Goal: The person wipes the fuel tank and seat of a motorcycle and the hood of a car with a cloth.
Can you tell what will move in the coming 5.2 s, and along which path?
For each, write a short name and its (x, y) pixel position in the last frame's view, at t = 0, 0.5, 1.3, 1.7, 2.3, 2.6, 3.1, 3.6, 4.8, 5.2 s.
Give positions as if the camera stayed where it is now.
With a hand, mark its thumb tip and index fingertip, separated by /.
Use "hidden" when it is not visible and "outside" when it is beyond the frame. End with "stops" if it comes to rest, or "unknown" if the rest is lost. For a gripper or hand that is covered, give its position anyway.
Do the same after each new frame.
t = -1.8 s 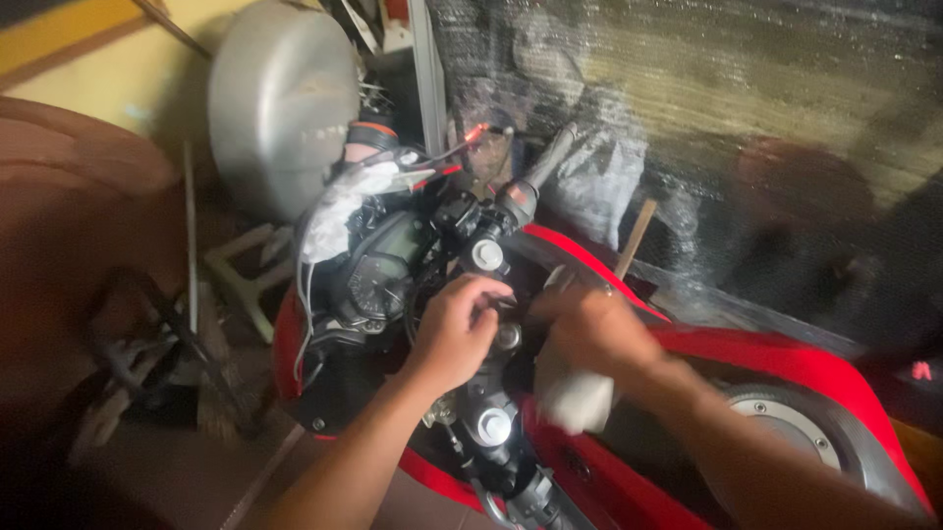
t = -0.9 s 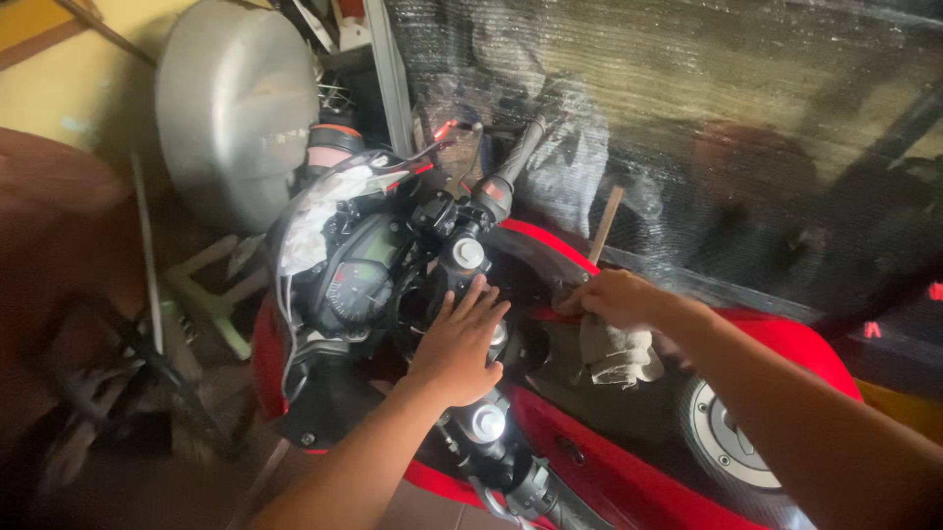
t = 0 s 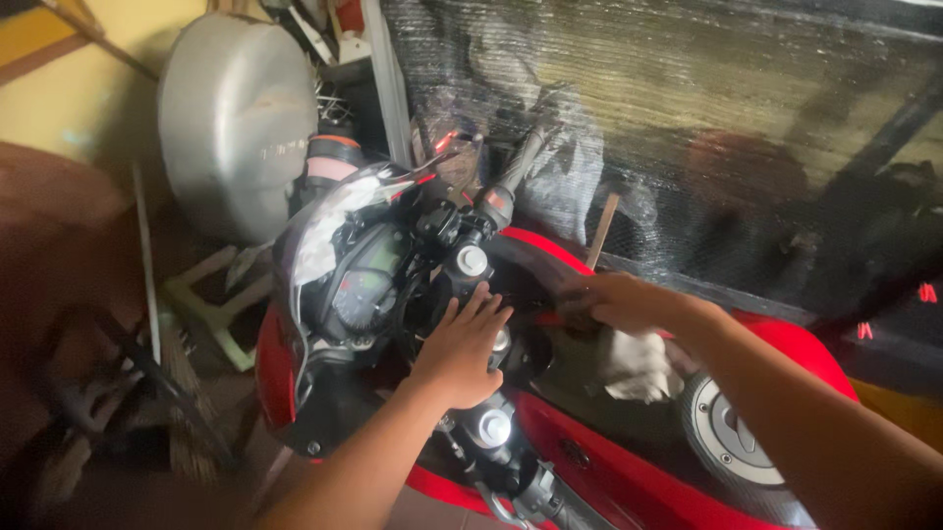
light grey wiping cloth: (629, 356) (575, 321) (556, 352) (613, 410) (735, 283) (668, 284) (723, 306) (766, 352) (732, 268) (731, 283)
left hand: (492, 372)/(503, 306) (483, 371)/(486, 302) (488, 355)/(489, 291) (492, 353)/(487, 284) (494, 312)/(494, 267) (566, 298)/(570, 255) (638, 311)/(648, 266) (702, 300)/(696, 262) (718, 278)/(699, 251) (711, 282)/(690, 250)
right hand: (605, 312)/(561, 294) (555, 364)/(542, 316) (516, 392)/(498, 356) (573, 376)/(557, 381) (709, 251)/(725, 252) (635, 314)/(637, 283) (723, 317)/(731, 286) (782, 335)/(773, 341) (737, 265)/(718, 275) (716, 270)/(699, 267)

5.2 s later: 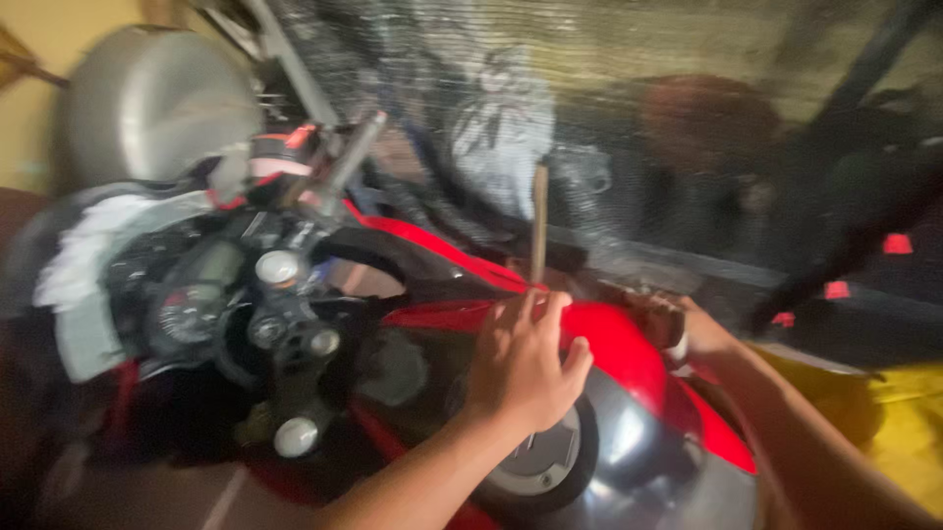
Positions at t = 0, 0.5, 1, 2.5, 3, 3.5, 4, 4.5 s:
light grey wiping cloth: (660, 318) (637, 304) (621, 338) (574, 321) (597, 342) (556, 307) (471, 301) (532, 290)
left hand: (580, 340)/(565, 303) (580, 308)/(556, 304) (552, 310)/(527, 294) (541, 337)/(501, 306) (482, 313)/(469, 303) (464, 318)/(457, 289) (453, 309)/(442, 292) (476, 295)/(472, 279)
right hand: (644, 303)/(631, 297) (644, 298)/(630, 292) (612, 305)/(604, 307) (546, 314)/(540, 309) (566, 298)/(567, 307) (578, 336)/(556, 301) (477, 316)/(485, 316) (526, 286)/(545, 291)

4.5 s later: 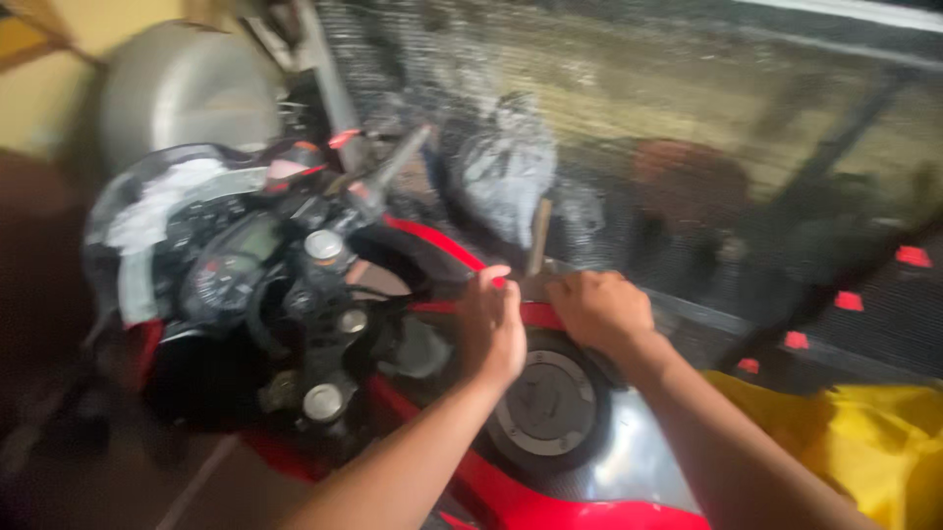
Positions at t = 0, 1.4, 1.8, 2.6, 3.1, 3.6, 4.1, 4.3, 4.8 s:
light grey wiping cloth: (557, 289) (599, 324) (627, 369) (830, 308) (816, 293) outside (827, 371) outside outside
left hand: (508, 284)/(504, 272) (533, 272)/(535, 285) (547, 273)/(551, 284) (779, 286)/(780, 242) (783, 316)/(821, 223) (785, 318)/(811, 300) (859, 323)/(878, 318) (867, 369)/(920, 330) (885, 378)/(932, 337)
right hand: (553, 283)/(568, 292) (596, 321)/(606, 312) (588, 402)/(587, 386) (843, 294)/(857, 290) (862, 256)/(899, 235) outside (767, 363)/(789, 373) outside outside

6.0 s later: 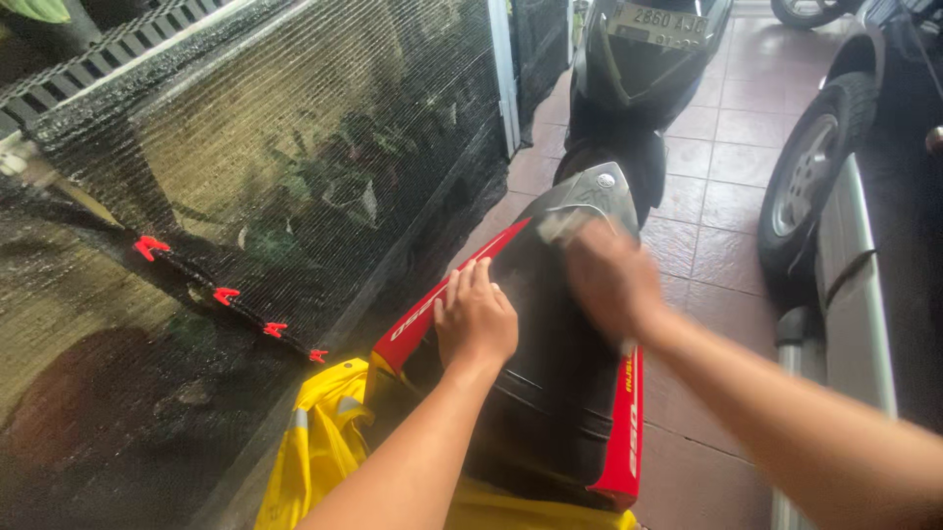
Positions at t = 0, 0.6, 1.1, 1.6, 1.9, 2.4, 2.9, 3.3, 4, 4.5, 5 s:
light grey wiping cloth: (572, 236) (548, 248) (620, 228) (563, 244) (599, 230) (596, 233) (599, 296) (637, 230) (547, 238) (496, 279) (588, 150)
left hand: (494, 286)/(481, 257) (485, 262)/(482, 248) (493, 260)/(481, 239) (497, 256)/(481, 237) (500, 259)/(484, 243) (504, 256)/(490, 242) (501, 271)/(492, 256) (534, 281)/(504, 255) (428, 259)/(428, 240) (415, 252)/(421, 238) (482, 246)/(479, 221)
right hand: (576, 255)/(579, 251) (547, 265)/(559, 267) (605, 213)/(608, 219) (583, 258)/(592, 261) (618, 234)/(613, 231) (597, 247)/(578, 237) (666, 337)/(636, 308) (641, 236)/(632, 228) (564, 219)/(598, 192) (485, 330)/(463, 301) (574, 160)/(568, 150)

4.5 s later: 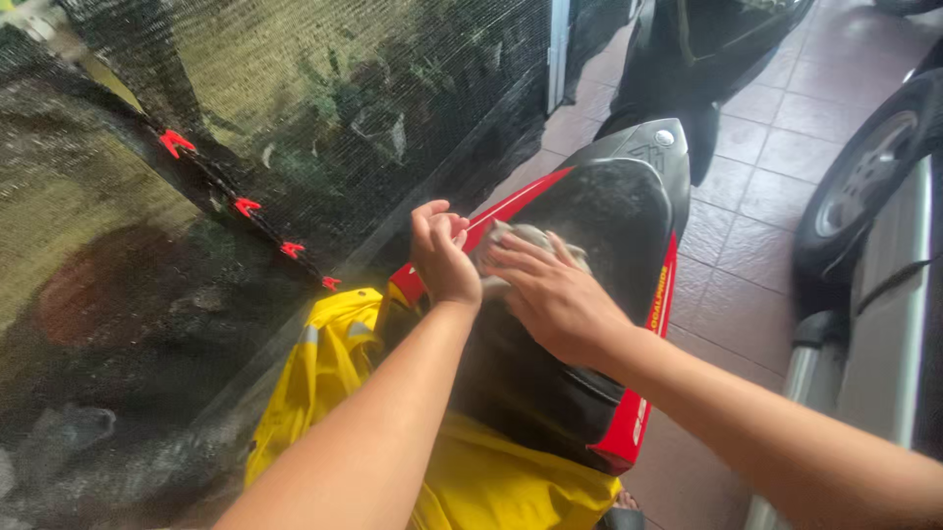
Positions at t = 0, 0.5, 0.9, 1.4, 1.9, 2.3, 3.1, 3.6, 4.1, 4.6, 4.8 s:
light grey wiping cloth: (528, 250) (632, 110) (578, 194) (694, 145) (687, 289) (704, 326) (567, 210) (632, 143) (582, 236) (578, 270) (635, 160)
left hand: (440, 217)/(445, 203) (511, 214)/(508, 187) (502, 203)/(503, 185) (519, 205)/(516, 184) (536, 202)/(533, 185) (540, 203)/(534, 184) (521, 210)/(523, 199) (527, 214)/(528, 204) (513, 208)/(516, 198) (493, 192)/(504, 181) (487, 191)/(502, 183)
right hand: (513, 304)/(491, 272) (616, 121)/(610, 109) (581, 238)/(561, 210) (706, 138)/(700, 118) (693, 313)/(690, 274) (725, 337)/(711, 308) (598, 253)/(569, 230) (641, 136)/(621, 126) (575, 267)/(553, 240) (601, 291)/(574, 262) (632, 179)/(607, 164)

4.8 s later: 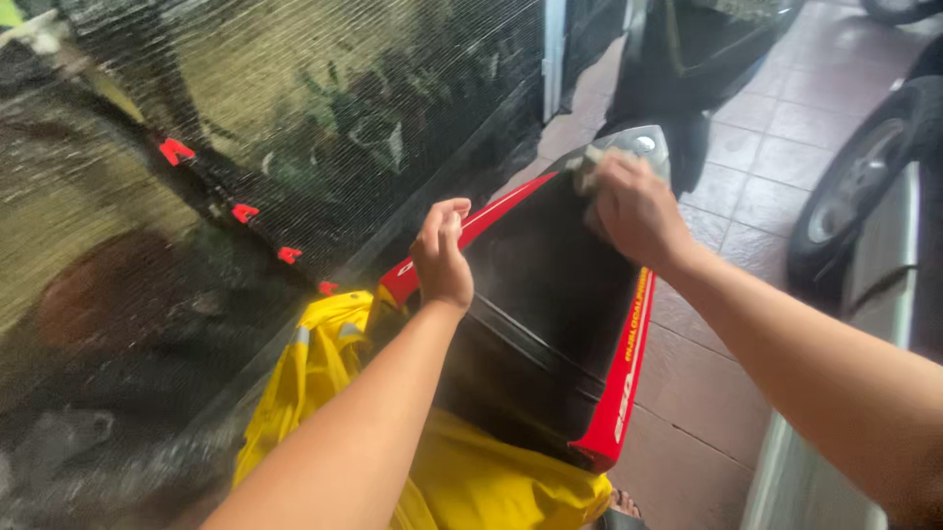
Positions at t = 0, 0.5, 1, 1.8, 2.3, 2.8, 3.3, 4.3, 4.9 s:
light grey wiping cloth: (594, 184) (556, 156) (583, 156) (537, 184) (575, 127) (631, 134) (613, 138) (644, 4) (677, 15)
left hand: (449, 214)/(465, 205) (446, 211)/(432, 184) (420, 239)/(383, 209) (406, 226)/(382, 208) (479, 166)/(470, 138) (599, 138)/(603, 134) (554, 105)/(558, 99) (590, 6)/outside (615, 14)/outside
right hand: (592, 202)/(567, 188) (553, 171)/(558, 170) (568, 157)/(571, 155) (553, 168)/(543, 148) (598, 104)/(582, 96) (655, 105)/(637, 103) (629, 118)/(636, 112) outside (685, 5)/(686, 2)

